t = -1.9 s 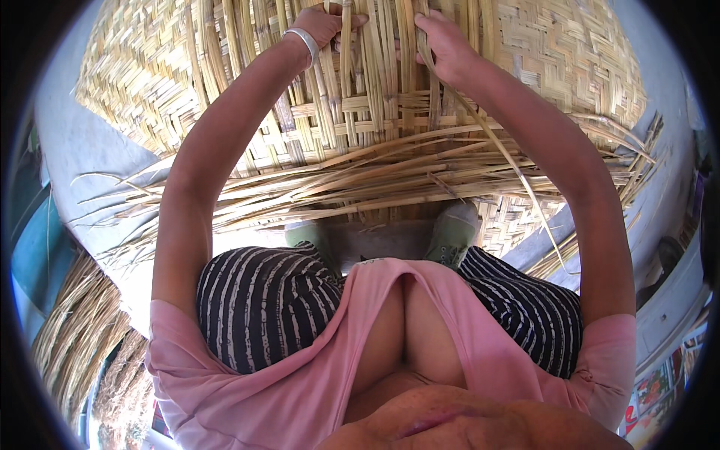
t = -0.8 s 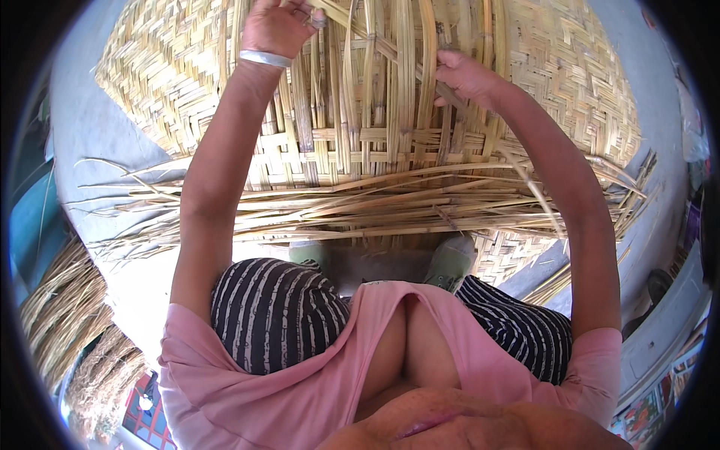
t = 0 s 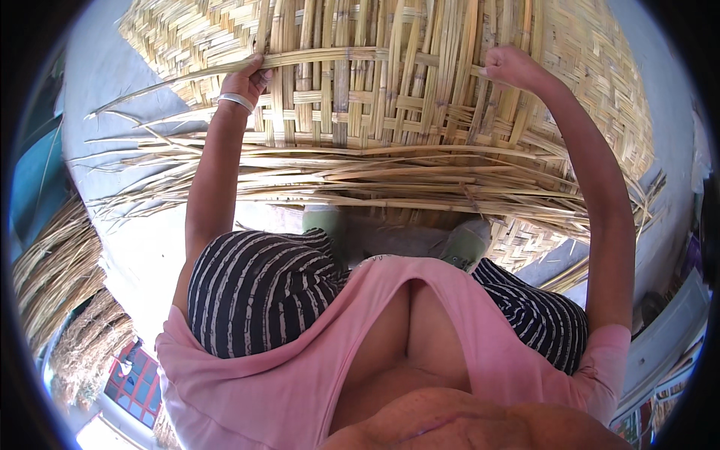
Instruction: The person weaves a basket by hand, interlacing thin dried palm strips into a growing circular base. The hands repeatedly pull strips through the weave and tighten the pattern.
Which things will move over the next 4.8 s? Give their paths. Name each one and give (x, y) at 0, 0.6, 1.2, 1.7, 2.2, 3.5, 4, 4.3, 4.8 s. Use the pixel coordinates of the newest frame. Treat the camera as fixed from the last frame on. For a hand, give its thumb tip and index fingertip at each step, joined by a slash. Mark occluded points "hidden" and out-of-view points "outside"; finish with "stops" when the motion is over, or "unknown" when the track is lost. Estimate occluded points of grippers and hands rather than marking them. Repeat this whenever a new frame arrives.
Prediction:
long dried palm strip: (433, 61) (433, 70) (434, 63) (430, 69) (426, 80) (423, 95) (369, 85) (332, 83) (348, 63)
left hand: (258, 55)/(259, 53) (364, 68)/(363, 52) (380, 55)/(374, 51) (366, 55)/(349, 54) (354, 71)/(331, 65) (366, 81)/(356, 78) (300, 84)/(300, 84) (296, 86)/(295, 84) (323, 50)/(323, 43)
right hand: (483, 70)/(498, 74) (494, 82)/(496, 73) (497, 82)/(491, 68) (487, 83)/(500, 88) (477, 91)/(499, 99) (473, 103)/(486, 101) (414, 92)/(410, 77) (338, 86)/(344, 79) (349, 67)/(369, 74)

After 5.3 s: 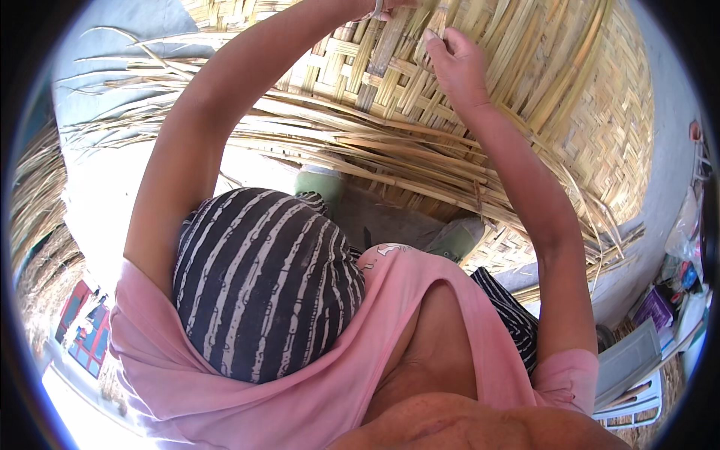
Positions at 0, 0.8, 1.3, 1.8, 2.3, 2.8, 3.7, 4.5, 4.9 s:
long dried palm strip: (430, 34) (427, 40) (419, 31) (376, 24) (370, 36) (361, 35) (353, 49) stops
left hand: (413, 8)/outside (418, 11)/(413, 14) outside outside (288, 18)/(287, 17) (282, 20)/(288, 17) outside (373, 1)/outside outside
right hand: (424, 36)/(430, 51) (431, 21)/(430, 27) (411, 29)/(412, 25) (406, 37)/(407, 32) (408, 35)/(408, 42) (414, 32)/(417, 19) (368, 27)/(379, 36) (378, 20)/(393, 23) (380, 23)/(386, 31)

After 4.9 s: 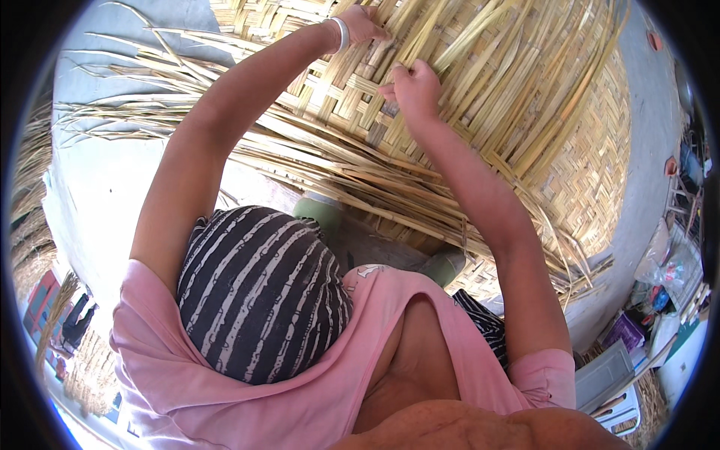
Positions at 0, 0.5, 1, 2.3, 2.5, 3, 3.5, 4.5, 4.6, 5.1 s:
long dried palm strip: (366, 85) (366, 85) (337, 52) (342, 44) (348, 41) hidden hidden (490, 158) (509, 171) (521, 193)
left hand: (389, 38)/(378, 30) (373, 20)/(379, 18) (318, 38)/(319, 32) (339, 14)/(334, 8) (345, 14)/(339, 10) (335, 10)/(325, 4) (305, 36)/(301, 28) (412, 74)/(418, 62) (480, 131)/(481, 123) (507, 177)/(500, 164)
right hand: (395, 65)/(398, 73) (381, 71)/(386, 59) (392, 79)/(388, 65) (341, 39)/(353, 44) (345, 40)/(356, 46) (339, 48)/(339, 44) (344, 76)/(347, 75) (518, 181)/(513, 178) (528, 191)/(523, 188) (562, 226)/(560, 220)

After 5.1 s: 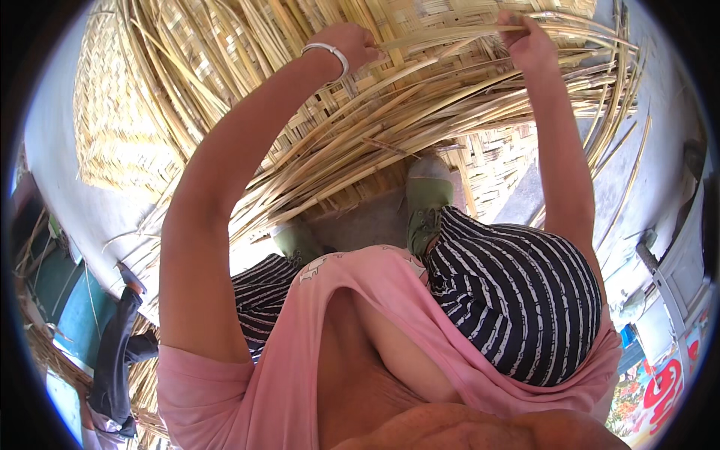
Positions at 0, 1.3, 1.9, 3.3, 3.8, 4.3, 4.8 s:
long dried palm strip: (433, 37) (379, 24) (376, 29) (411, 20) (433, 20) (452, 32) (458, 17)
left hand: (376, 51)/(364, 50) (344, 20)/(340, 19) (319, 35)/(324, 27) (345, 20)/(357, 27) (335, 24)/(348, 27) (333, 28)/(342, 32) (329, 27)/(340, 28)
right hand: (516, 15)/(508, 11) (385, 3)/(378, 2) (391, 1)/outside outside (603, 58)/(600, 59) (641, 125)/(641, 122) (662, 138)/(654, 136)

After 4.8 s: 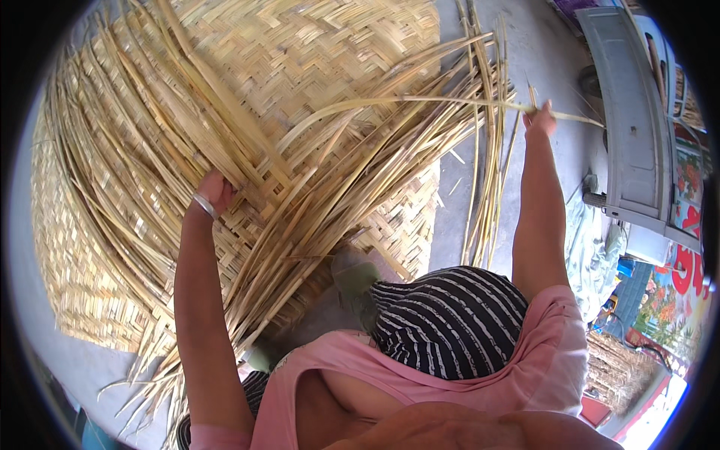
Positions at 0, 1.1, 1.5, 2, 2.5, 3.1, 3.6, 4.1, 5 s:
long dried palm strip: (332, 109) (291, 150) (292, 153) (270, 174) hidden hidden hidden hidden hidden
left hand: (230, 164)/(239, 162) (235, 176)/(240, 182) (232, 172)/(217, 166) (252, 212)/(235, 195) (201, 314)/(196, 301) (226, 328)/(222, 324) (202, 328)/(199, 327) (217, 330)/(207, 326) (215, 332)/(208, 325)
right hand: (546, 102)/(539, 106) (300, 140)/(294, 138) (302, 144)/(301, 141) (295, 154)/(288, 148) (305, 184)/(300, 174) (311, 208)/(298, 199) (305, 200)/(301, 188) (301, 191)/(303, 180) (288, 238)/(289, 230)

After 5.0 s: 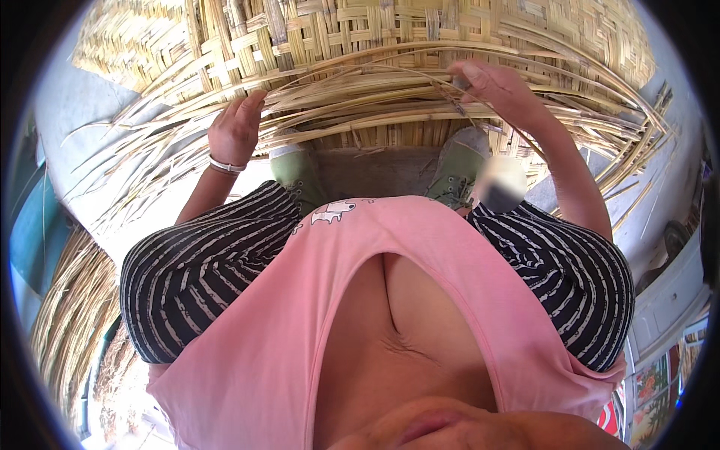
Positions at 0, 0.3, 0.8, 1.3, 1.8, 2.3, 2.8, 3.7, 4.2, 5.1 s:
thin dried palm strip: (394, 47) (379, 49) (350, 53) (353, 42) (326, 15) outside outside (373, 52) stops
pale dried palm strip: (377, 120) (377, 120) (377, 120) (377, 120) (377, 120) (377, 120) (377, 120) (377, 120) (377, 120) (387, 135)
left hand: (263, 106)/(264, 91) (268, 105)/(267, 92) (171, 121)/(169, 123) (153, 99)/(156, 82) (114, 135)/(115, 131) unknown
right hand: (464, 73)/(453, 67) (491, 100)/(483, 92) (607, 83)/(604, 70) unknown

